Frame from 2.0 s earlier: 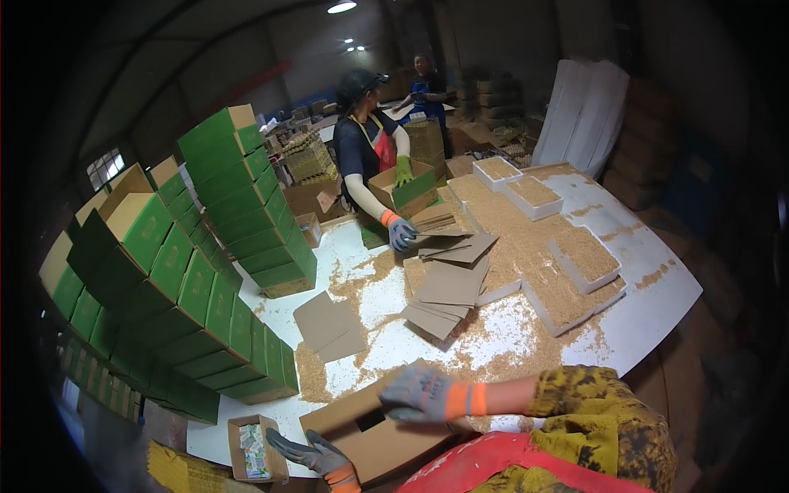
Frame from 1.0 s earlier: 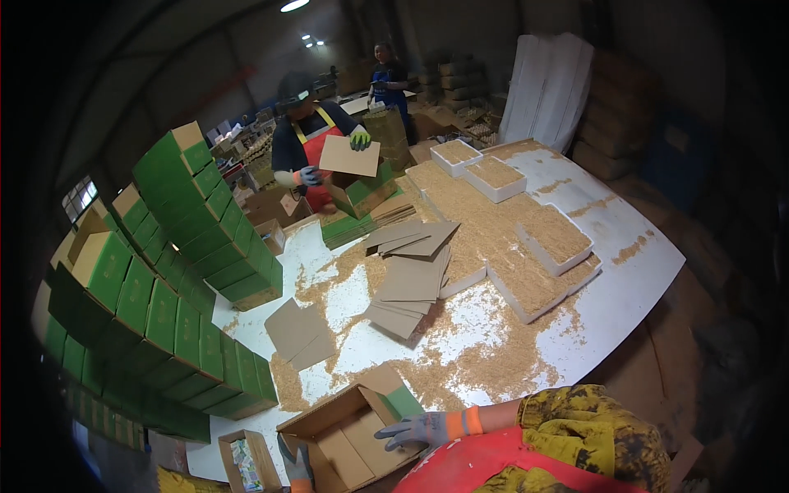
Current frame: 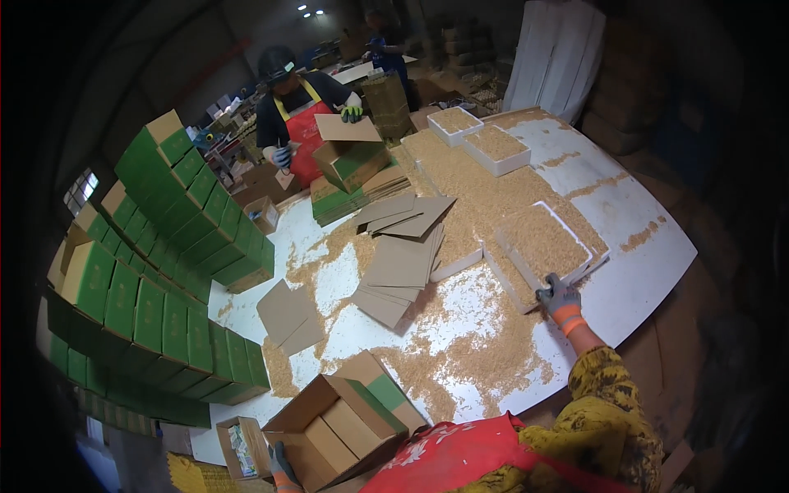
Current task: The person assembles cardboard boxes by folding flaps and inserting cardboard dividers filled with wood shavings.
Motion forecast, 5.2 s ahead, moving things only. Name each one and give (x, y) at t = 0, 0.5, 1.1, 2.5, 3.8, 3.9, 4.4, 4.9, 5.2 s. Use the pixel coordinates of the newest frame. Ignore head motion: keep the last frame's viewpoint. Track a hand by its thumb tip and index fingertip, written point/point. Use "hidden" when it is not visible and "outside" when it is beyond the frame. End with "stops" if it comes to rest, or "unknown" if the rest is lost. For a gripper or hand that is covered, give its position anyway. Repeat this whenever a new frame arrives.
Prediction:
green and brown cardboard box: (333, 431) (337, 429) (336, 433) (335, 427) (349, 411) stops
white foam tray of wood shavings: (542, 246) (537, 256) (537, 263) (509, 274) (356, 410) (363, 410) (357, 414) stops
small colorful printed card: hidden hidden hidden hidden hidden hidden (272, 457) (263, 461) (257, 463)
left hand: (279, 444)/(285, 438) (278, 440)/(288, 435) (277, 441)/(285, 436) (280, 435)/(289, 431) (289, 456)/(279, 453) (296, 457)/(288, 454) (279, 458)/(277, 459) (257, 474)/(258, 477) (253, 471)/(245, 468)
right hand: (542, 293)/(550, 282) (552, 270)/(567, 250) (513, 249)/(530, 226) (554, 291)/(551, 279) (391, 401)/(396, 384) (396, 404)/(394, 387) (351, 401)/(342, 383) (421, 306)/(421, 291) (417, 282)/(417, 253)

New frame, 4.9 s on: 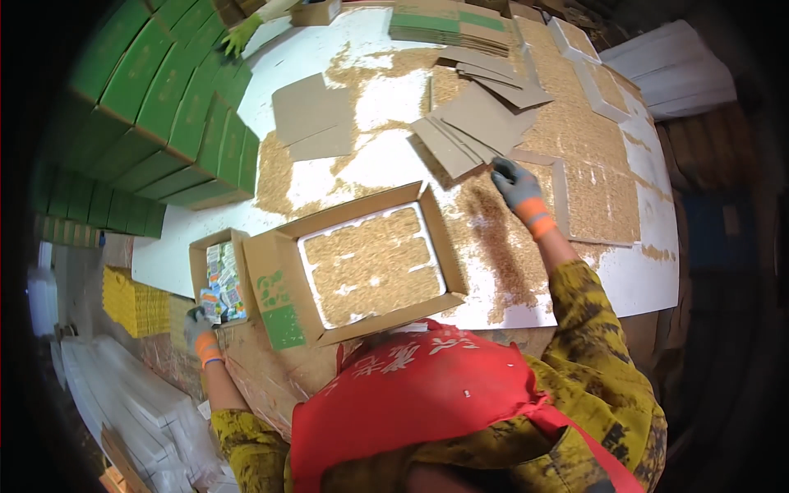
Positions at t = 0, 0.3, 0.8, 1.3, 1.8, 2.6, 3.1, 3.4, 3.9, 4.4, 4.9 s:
green and brown cardboard box: (367, 264) (367, 264) (367, 264) (367, 264) (367, 266) (364, 256) (383, 227) (410, 46) hidden hidden hidden
brown cardboard divider sheet: (487, 120) (478, 113) (464, 111) (487, 117) (356, 281) (365, 265) (404, 224) hidden hidden hidden hidden
small colorful printed card: (210, 294) (204, 298) (208, 295) (213, 230) hidden hidden hidden hidden hidden hidden hidden
left hand: (199, 311)/(199, 315) (197, 310)/(188, 303) (204, 292)/(203, 294) (219, 270)/(219, 252) (302, 274)/(268, 253) (340, 284)/(323, 269) (260, 262)/(271, 235) (75, 182)/(84, 163) unknown
right hand: (493, 174)/(498, 158) (481, 145)/(496, 118) (511, 135)/(501, 119) (556, 171)/(558, 150) (433, 272)/(435, 248) (404, 259)/(410, 232) (461, 229)/(435, 211) (481, 155)/(452, 121) unknown

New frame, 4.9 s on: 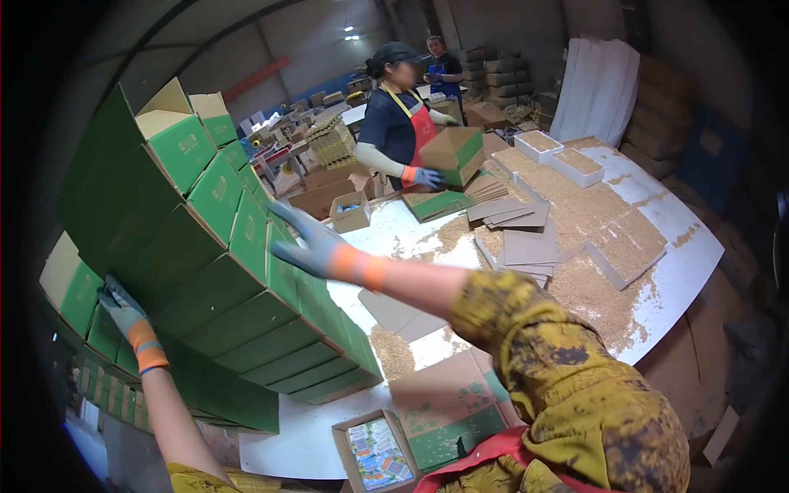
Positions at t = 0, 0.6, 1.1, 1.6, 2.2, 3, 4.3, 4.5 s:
green and brown cardboard box: (450, 407) (486, 386) (495, 366) (541, 370) (524, 363) (516, 378) (488, 388) (474, 397)
left hand: (121, 279)/(108, 274) (456, 400)/(418, 402) (409, 398)/(384, 399) (439, 396)/(433, 392) (438, 372)/(431, 356) (434, 363)/(460, 368) (387, 416)/(403, 396) (415, 386)/(418, 375)
right hand: (289, 243)/(291, 199) (534, 374)/(551, 358) (542, 343)/(533, 342) (566, 336)/(565, 295) (558, 391)/(558, 376) (551, 378)/(537, 361) (554, 388)/(544, 365) (547, 408)/(541, 391)

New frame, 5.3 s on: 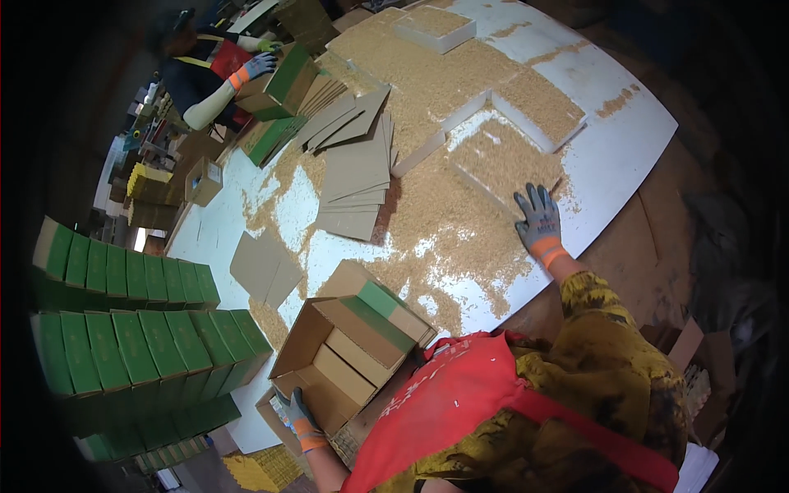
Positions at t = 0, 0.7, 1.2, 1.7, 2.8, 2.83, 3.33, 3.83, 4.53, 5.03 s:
green and brown cardboard box: (341, 364) (341, 363) (338, 361) (347, 372) (339, 359) (339, 359) (339, 359) (339, 359) (344, 357) (349, 345)
white foam tray of wood shavings: (507, 166) (533, 242) (481, 242) (322, 379) (356, 353) (356, 353) (356, 353) (356, 353) hidden hidden
brown cardboard divider sheet: (354, 169) (354, 169) (354, 169) (354, 169) (360, 158) (362, 157) (310, 186) (333, 196) (344, 364) (352, 352)
small colorful printed card: hidden hidden hidden hidden hidden hidden (304, 426) (255, 401) hidden hidden
left hand: (299, 389)/(279, 380) (301, 381)/(276, 370) (298, 365)/(282, 355) (289, 365)/(294, 349) (299, 461)/(295, 457) (301, 462)/(297, 459) (309, 424)/(304, 429) (269, 420)/(261, 410) (311, 379)/(292, 373) (346, 372)/(335, 366)
right hand: (523, 224)/(521, 194) (553, 270)/(575, 256) (550, 268)/(542, 243) (353, 358)/(350, 295) (376, 175)/(372, 134) (379, 177)/(375, 137) (355, 178)/(353, 167) (405, 200)/(397, 181) (377, 355)/(358, 352) (374, 337)/(370, 299)

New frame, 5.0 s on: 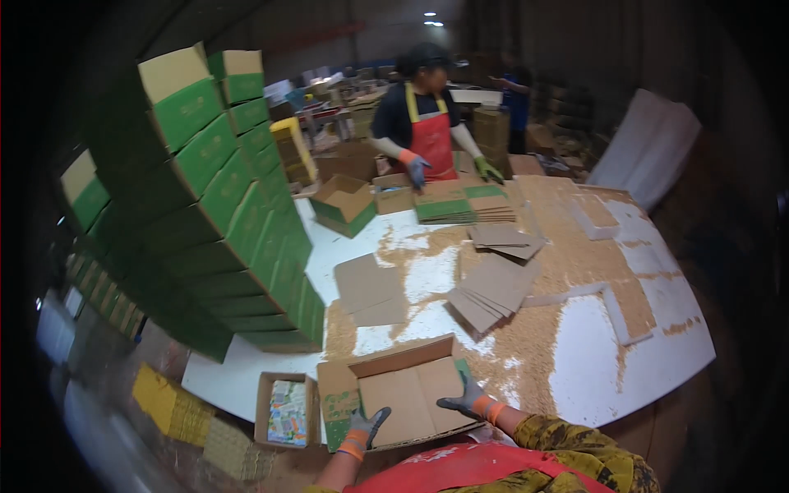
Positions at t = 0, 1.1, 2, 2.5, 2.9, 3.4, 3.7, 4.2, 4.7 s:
green and brown cardboard box: (412, 394) (332, 36) (382, 204) (404, 383) stops
brown cardboard divider sheet: (413, 401) hidden hidden (396, 384) stops
tall stack of green boxes: (222, 240) (222, 240) (222, 240) (222, 240) (222, 240) (315, 259) (287, 261) (289, 241) (299, 181)
left hand: (391, 411)/(375, 402) (99, 177)/(104, 168) unknown
right hand: (447, 399)/(458, 373) (421, 73)/(394, 68) (473, 231)/(460, 213) (470, 365)/(485, 347) (338, 299)/(348, 278) (315, 257)/(320, 259) (320, 266)/(323, 268) (311, 273)/(313, 275) (301, 298)/(302, 294)

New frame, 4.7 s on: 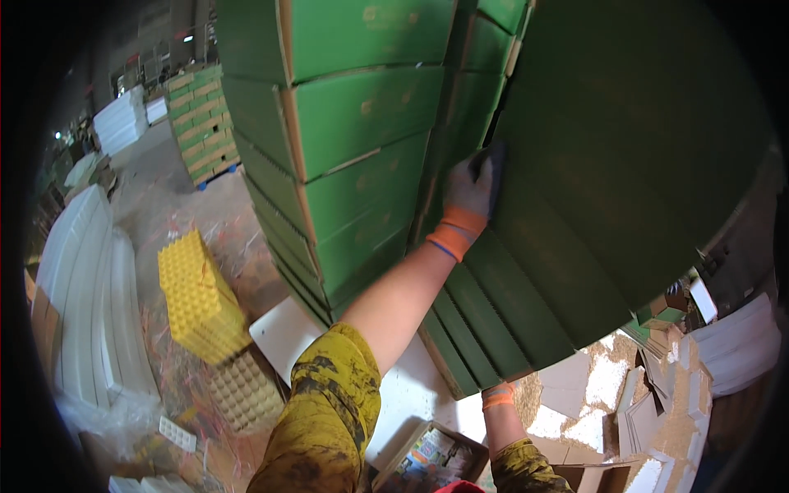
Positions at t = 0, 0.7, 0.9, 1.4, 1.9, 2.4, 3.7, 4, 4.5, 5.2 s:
green and brown cardboard box: outside outside outside outside outside outside outside outside (594, 483) (424, 348)
tall stack of green boxes: (586, 210) (466, 151) (453, 137) (455, 144) stops
left hand: (493, 157)/(490, 147) (482, 183)/(464, 139) (484, 186)/(467, 138) (487, 184)/(462, 136) (618, 223)/(600, 136) (607, 216)/(602, 138) (585, 363)/(581, 335) outside/(514, 463) (545, 475)/(538, 451) (422, 477)/(427, 451)
right hand: (522, 348)/(513, 336) (520, 296)/(499, 298) (511, 295)/(496, 300) (659, 158)/(661, 144) (666, 56)/(663, 61) (652, 55)/(642, 51) (671, 479)/(671, 467) outside/(604, 482) outside/(603, 489) (469, 380)/(470, 360)

